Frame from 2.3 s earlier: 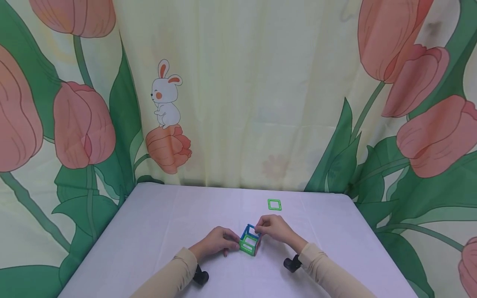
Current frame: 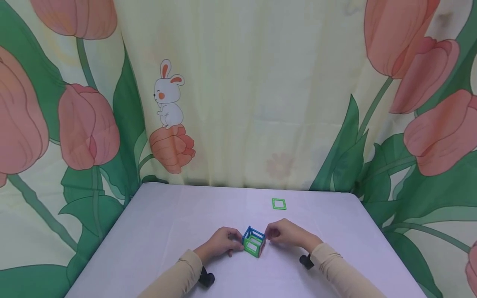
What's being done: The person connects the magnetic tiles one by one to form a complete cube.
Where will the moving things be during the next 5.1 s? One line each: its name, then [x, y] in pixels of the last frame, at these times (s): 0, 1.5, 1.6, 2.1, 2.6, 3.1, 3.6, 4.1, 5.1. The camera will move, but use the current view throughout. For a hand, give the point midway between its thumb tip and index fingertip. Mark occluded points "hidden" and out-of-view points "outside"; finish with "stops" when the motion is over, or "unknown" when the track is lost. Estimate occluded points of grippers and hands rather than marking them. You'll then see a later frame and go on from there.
green square magnetic tile: [279, 204] [279, 204] [279, 204] [279, 203] [280, 203] [279, 204] [276, 204] [271, 205] [263, 211]
right hand: [270, 241] [287, 200] [287, 200] [285, 202] [286, 202] [285, 202] [282, 203] [277, 205] [269, 211]

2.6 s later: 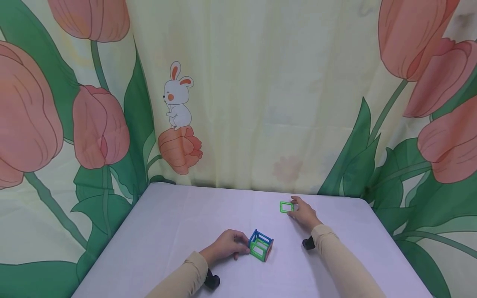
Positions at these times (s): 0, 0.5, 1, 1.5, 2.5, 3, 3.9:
green square magnetic tile: [287, 207] [286, 208] [283, 207] [278, 209] [270, 214] [265, 220] [261, 233]
right hand: [293, 206] [292, 206] [289, 207] [284, 208] [276, 215] [270, 218] [264, 234]

